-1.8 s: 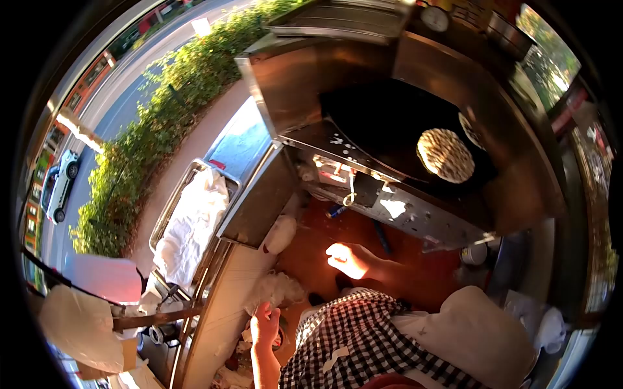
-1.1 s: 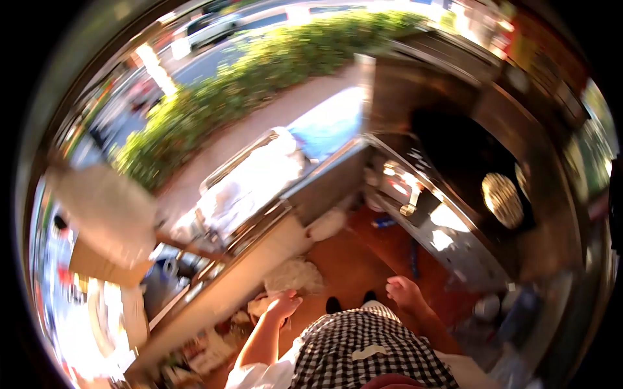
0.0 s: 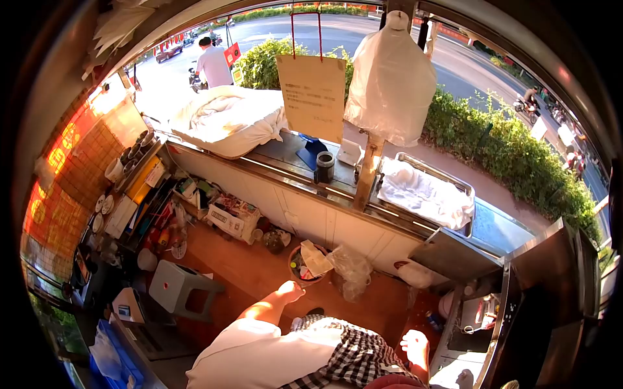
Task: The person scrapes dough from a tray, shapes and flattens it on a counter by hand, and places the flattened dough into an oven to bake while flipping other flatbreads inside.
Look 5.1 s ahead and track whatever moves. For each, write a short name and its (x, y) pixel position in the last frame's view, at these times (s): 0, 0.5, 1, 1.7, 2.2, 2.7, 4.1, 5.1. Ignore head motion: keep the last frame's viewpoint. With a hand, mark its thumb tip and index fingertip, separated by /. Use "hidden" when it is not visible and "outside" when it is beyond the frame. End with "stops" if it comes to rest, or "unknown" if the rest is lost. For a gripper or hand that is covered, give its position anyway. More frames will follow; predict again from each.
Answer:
left hand: (305, 292)/(299, 295) (290, 282)/(283, 285) (284, 279)/(279, 280) (315, 299)/(312, 298) (329, 283)/(326, 284) (342, 285)/(339, 284) (309, 334)/(311, 332) outside
right hand: (409, 335)/(408, 332) (389, 328)/(388, 327) (383, 331)/(383, 330) (386, 380)/(384, 381) outside outside/(296, 388) (209, 361)/(207, 356) outside

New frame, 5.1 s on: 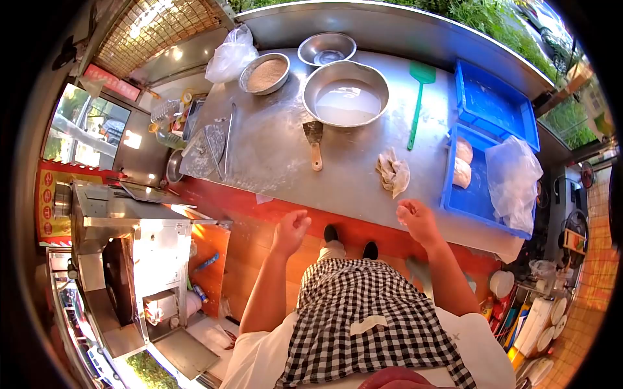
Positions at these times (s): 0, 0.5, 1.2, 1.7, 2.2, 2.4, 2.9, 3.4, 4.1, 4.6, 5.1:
metal scraper with wooden handle: (314, 144) (313, 141) (336, 114) (348, 105) (437, 153) (459, 174) (490, 187) (497, 191) (470, 160) (469, 170) (495, 157)
left hand: (309, 219)/(304, 213) (316, 154)/(304, 147) (320, 122)/(320, 118) (340, 102)/(341, 103) (448, 173)/(448, 159) (455, 182)/(458, 171) (367, 91)/(360, 86) (358, 92)/(351, 96) (446, 161)/(443, 156) (441, 163)/(439, 158) (471, 173)/(471, 158)
right hand: (399, 210)/(397, 207) (374, 181)/(377, 179) (384, 175)/(387, 173) (446, 184)/(445, 180) (461, 176)/(452, 174) (467, 187)/(461, 185) (502, 199)/(498, 194) (512, 192)/(509, 190) (485, 151)/(482, 157) (483, 162)/(480, 166) (508, 158)/(506, 152)

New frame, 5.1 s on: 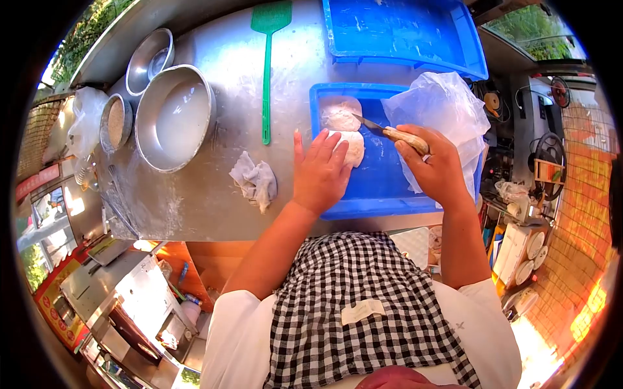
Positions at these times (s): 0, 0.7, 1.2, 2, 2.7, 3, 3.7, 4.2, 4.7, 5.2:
metal scraper with wooden handle: (386, 131) (350, 129) (342, 126) (329, 124) (340, 121) (353, 125) (403, 129) (393, 151) (364, 150) (388, 145)
left hand: (347, 166)/(343, 144) (348, 164)/(337, 138) (321, 161)/(322, 140) (318, 160)/(318, 138) (327, 158)/(333, 142) (327, 158)/(332, 143) (328, 159)/(331, 141) (326, 161)/(330, 138) (328, 161)/(326, 133) (327, 147)/(311, 118)
right hand: (399, 145)/(399, 131) (364, 138)/(360, 124) (362, 136)/(354, 124) (338, 129)/(338, 120) (354, 128)/(350, 118) (368, 129)/(364, 122) (419, 122)/(417, 122) (418, 148)/(414, 147) (384, 146)/(378, 146) (419, 143)/(409, 138)

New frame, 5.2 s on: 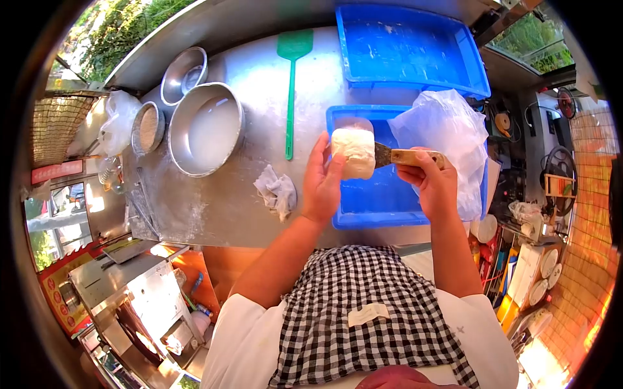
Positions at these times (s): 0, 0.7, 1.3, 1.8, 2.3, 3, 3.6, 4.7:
metal scraper with wooden handle: (392, 156) (230, 133) (265, 159) (220, 120) (202, 120) (178, 135) (193, 150) (151, 182)
piece of white dough: (353, 153) (213, 150) (208, 128) (212, 131) (217, 134) (175, 143) (173, 188) (169, 191)
left hand: (340, 157)/(327, 133) (188, 141)/(205, 129) (210, 129)/(197, 123) (207, 129)/(196, 130) (200, 128)/(200, 126) (169, 128)/(185, 123) (178, 188)/(162, 180) (177, 191)/(168, 176)
right hand: (419, 152)/(411, 150) (248, 126)/(256, 117) (287, 155)/(294, 150) (234, 106)/(240, 106) (206, 109)/(217, 110) (184, 123)/(191, 122) (202, 138)/(208, 136) (152, 180)/(159, 172)

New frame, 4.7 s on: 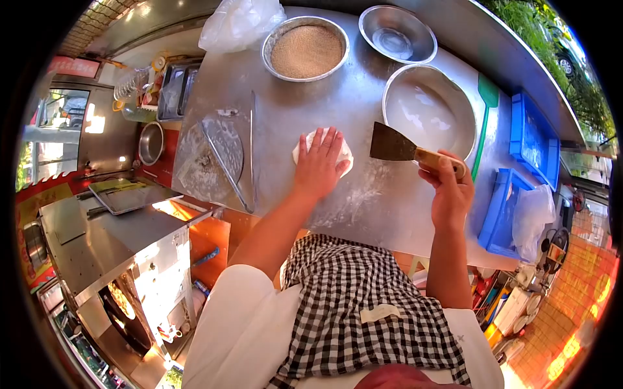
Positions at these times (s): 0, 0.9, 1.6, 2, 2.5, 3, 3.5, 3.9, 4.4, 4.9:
metal scraper with wooden handle: (415, 153) (387, 159) stops
left hand: (345, 161)/(339, 135) (321, 161)/(309, 135) (286, 162)/(277, 143) (285, 162)/(278, 144) (288, 162)/(280, 145) (288, 161)/(281, 145) (291, 162)/(283, 145) (290, 160)/(283, 144) (348, 158)/(337, 126) (357, 177)/(364, 152)
right hand: (443, 160)/(439, 152) (363, 190)/(370, 162) (304, 173)/(301, 144) (317, 147)/(308, 151) (318, 36)/(306, 41) (323, 79)/(310, 87) (348, 126)/(337, 130) (339, 139)/(324, 145) (382, 153)/(361, 155) (397, 166)/(378, 168)

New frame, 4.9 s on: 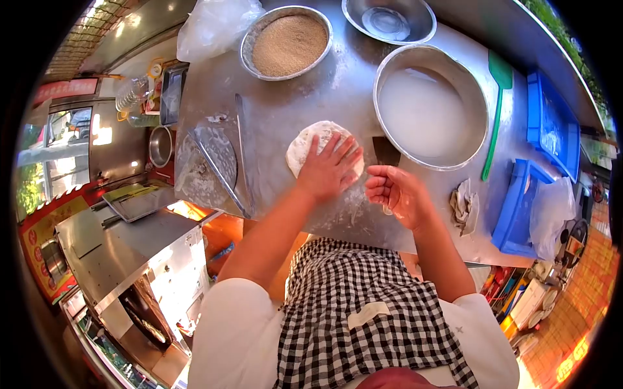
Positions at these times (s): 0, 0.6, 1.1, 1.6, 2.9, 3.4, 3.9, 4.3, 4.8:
piece of white dough: (324, 155) (322, 158) (316, 161) stops
left hand: (353, 178)/(359, 149) (344, 187)/(336, 154) (322, 189)/(304, 159) (269, 202)/(259, 182) (339, 213)/(333, 179) (360, 182)/(356, 147) (345, 157)/(337, 124) (325, 180)/(317, 149) (336, 214)/(329, 179)
right hand: (392, 168)/(371, 170) (380, 155)/(364, 159) (329, 148)/(325, 147) (286, 176)/(283, 143) (354, 190)/(357, 167) (372, 176)/(371, 160) (371, 166)/(367, 154) (353, 141)/(340, 142) (346, 148)/(337, 149)

